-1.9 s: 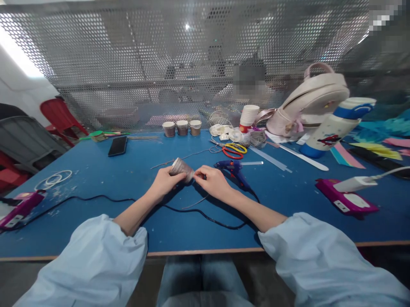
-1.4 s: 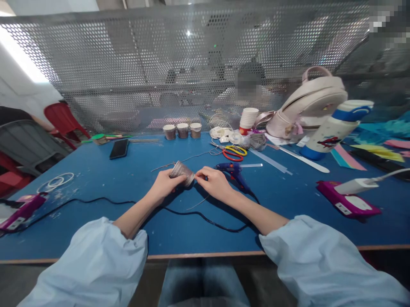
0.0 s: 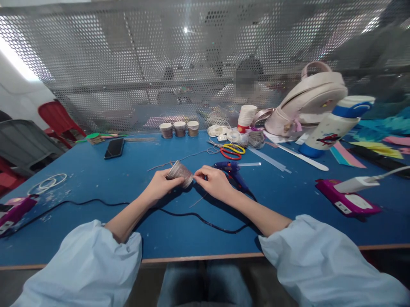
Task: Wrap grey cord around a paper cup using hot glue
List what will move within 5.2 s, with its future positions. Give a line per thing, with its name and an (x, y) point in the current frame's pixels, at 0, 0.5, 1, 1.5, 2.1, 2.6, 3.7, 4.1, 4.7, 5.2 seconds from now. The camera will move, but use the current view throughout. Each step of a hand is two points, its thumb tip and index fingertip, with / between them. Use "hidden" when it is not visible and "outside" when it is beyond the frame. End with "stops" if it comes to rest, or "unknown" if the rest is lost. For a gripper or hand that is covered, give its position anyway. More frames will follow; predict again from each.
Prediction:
cord-wrapped paper cup: (181, 174) (182, 174) (186, 177) (184, 178) (178, 170) (180, 170) (175, 171) (176, 170) (178, 169) (173, 167)
blue hot glue gun: (229, 169) (229, 169) (229, 169) (229, 169) (229, 170) (225, 173) (229, 176) (226, 176) stops
grey cord: (199, 200) (199, 199) (198, 200) (196, 202) (204, 188) (206, 185) stops
left hand: (184, 179)/(181, 183) (184, 180)/(181, 182) (184, 184)/(184, 181) (188, 185)/(183, 178) (183, 176)/(177, 172) (184, 178)/(177, 173) (175, 182)/(172, 175) (174, 181)/(179, 169) (169, 177)/(176, 173) (172, 177)/(176, 168)
right hand: (196, 177)/(195, 180) (197, 177)/(196, 180) (197, 184)/(190, 176) (197, 185)/(192, 176) (235, 179)/(244, 185) (219, 178)/(221, 181) (223, 180)/(224, 181) stops

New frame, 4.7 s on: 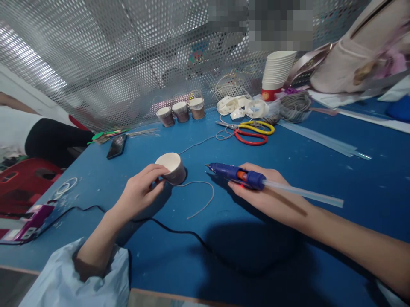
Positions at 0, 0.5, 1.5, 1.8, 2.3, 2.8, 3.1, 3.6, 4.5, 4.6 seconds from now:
blue hot glue gun: (238, 176) (237, 176) (238, 176) (242, 173) (246, 177) (236, 198) (234, 197) (235, 200) (234, 202) (233, 203)
grey cord: (212, 191) (212, 191) (212, 191) (210, 189) (211, 191) (207, 204) stops
left hand: (161, 181)/(170, 174) (166, 180)/(170, 167) (161, 180)/(167, 166) (158, 177)/(160, 176) (169, 181)/(163, 175) (176, 181)/(169, 178) (177, 181)/(172, 177) stops
right hand: (232, 183)/(239, 187) (230, 183)/(239, 185) (231, 183)/(238, 186) (234, 181)/(238, 181) (231, 185)/(238, 187) (223, 203)/(226, 205) (222, 202)/(226, 205) (222, 205)/(226, 208) stops

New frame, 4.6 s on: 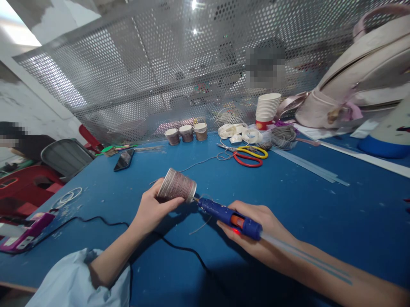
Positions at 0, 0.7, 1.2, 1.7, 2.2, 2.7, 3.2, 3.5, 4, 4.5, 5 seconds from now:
cord-wrapped paper cup: (178, 187) (178, 187) (178, 187) (178, 189) (178, 188) (178, 190) (177, 190) (177, 191) (174, 191) (175, 203) (178, 196)
blue hot glue gun: (232, 219) (234, 215) (235, 215) (237, 216) (238, 216) (240, 210) (240, 214) (240, 211) (246, 198) (247, 182) (243, 185)
grey cord: (209, 219) (210, 218) (210, 218) (211, 218) (211, 218) (213, 217) (212, 218) (213, 217) (212, 219) (208, 249) (206, 250)
left hand: (182, 197)/(177, 194) (182, 197)/(178, 193) (183, 198)/(179, 195) (182, 201)/(179, 194) (182, 200)/(180, 190) (182, 203)/(179, 191) (181, 204)/(179, 191) (181, 205)/(179, 191) (175, 204)/(173, 197) (173, 220)/(176, 204) (182, 211)/(173, 208)
right hand: (223, 222)/(226, 225) (224, 219)/(230, 224) (225, 218)/(231, 224) (225, 218)/(233, 226) (226, 220)/(233, 226) (227, 213)/(238, 223) (227, 216)/(236, 225) (227, 214)/(240, 225) (231, 201)/(241, 210) (247, 191)/(259, 193) (187, 226)/(193, 221)

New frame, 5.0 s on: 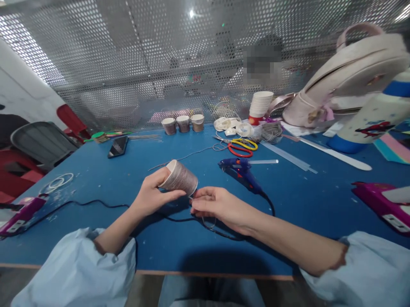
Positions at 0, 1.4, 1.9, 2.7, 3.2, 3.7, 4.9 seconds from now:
cord-wrapped paper cup: (180, 179) (185, 190) (184, 191) (184, 192) (191, 195) (189, 183) (187, 177)
grey cord: (205, 222) (203, 200) (203, 201) (202, 202) (214, 209) (211, 215) (204, 213)
left hand: (184, 192)/(175, 190) (189, 197)/(187, 193) (187, 200)/(186, 196) (186, 203)/(183, 199) (186, 210)/(193, 204) (178, 191)/(187, 182) (169, 183)/(183, 172)
right hand: (190, 203)/(194, 199) (205, 196)/(205, 201) (205, 197)/(205, 202) (204, 197)/(206, 202) (200, 187)/(196, 193) (203, 183)/(198, 184) (215, 209)/(214, 211)

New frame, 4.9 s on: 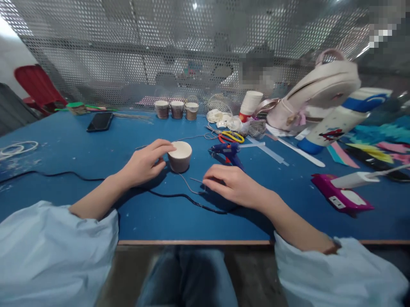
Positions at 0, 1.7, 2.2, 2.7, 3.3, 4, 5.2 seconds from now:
cord-wrapped paper cup: (180, 157) (181, 158) (181, 158) (181, 158) (168, 141) (166, 143) (177, 147)
red and yellow scissors: (228, 136) (225, 104) (224, 131) (225, 167) (221, 182) (211, 171) (217, 165)
grey cord: (194, 188) (194, 188) (194, 188) (194, 188) (187, 174) (182, 152) (190, 156)
left hand: (161, 161)/(177, 152) (186, 132)/(188, 133) (187, 144)/(192, 138) (176, 169)/(186, 156) (173, 139)/(168, 131) (165, 136)/(167, 138) (181, 148)/(169, 141)
right hand: (207, 184)/(204, 188) (220, 107)/(228, 102) (220, 153)/(231, 137) (223, 181)/(216, 165) (218, 200)/(210, 184) (202, 178)/(207, 167) (205, 167)/(212, 170)

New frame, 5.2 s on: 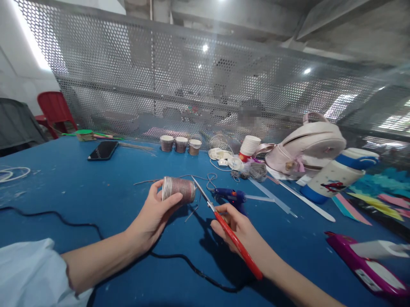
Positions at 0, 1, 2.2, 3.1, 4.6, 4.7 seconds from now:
cord-wrapped paper cup: (179, 190) (176, 193) (184, 209) (185, 198) (180, 188) (177, 185)
blue hot glue gun: (231, 198) (231, 198) (231, 198) (231, 198) (274, 192) (261, 201)
red and yellow scissors: (222, 222) (225, 231) (229, 236) stops
grey cord: (193, 210) (191, 217) (202, 219) hidden hidden hidden
left hand: (183, 193)/(170, 182) (179, 188)/(177, 183) (188, 208)/(179, 198) (182, 205)/(184, 206) (179, 192)/(180, 191) (177, 187)/(176, 188)
right hand: (208, 219)/(215, 221) (224, 223)/(220, 213) (202, 221)/(205, 229) (241, 216)/(252, 227) (260, 196)/(266, 211) (253, 205)/(261, 216)

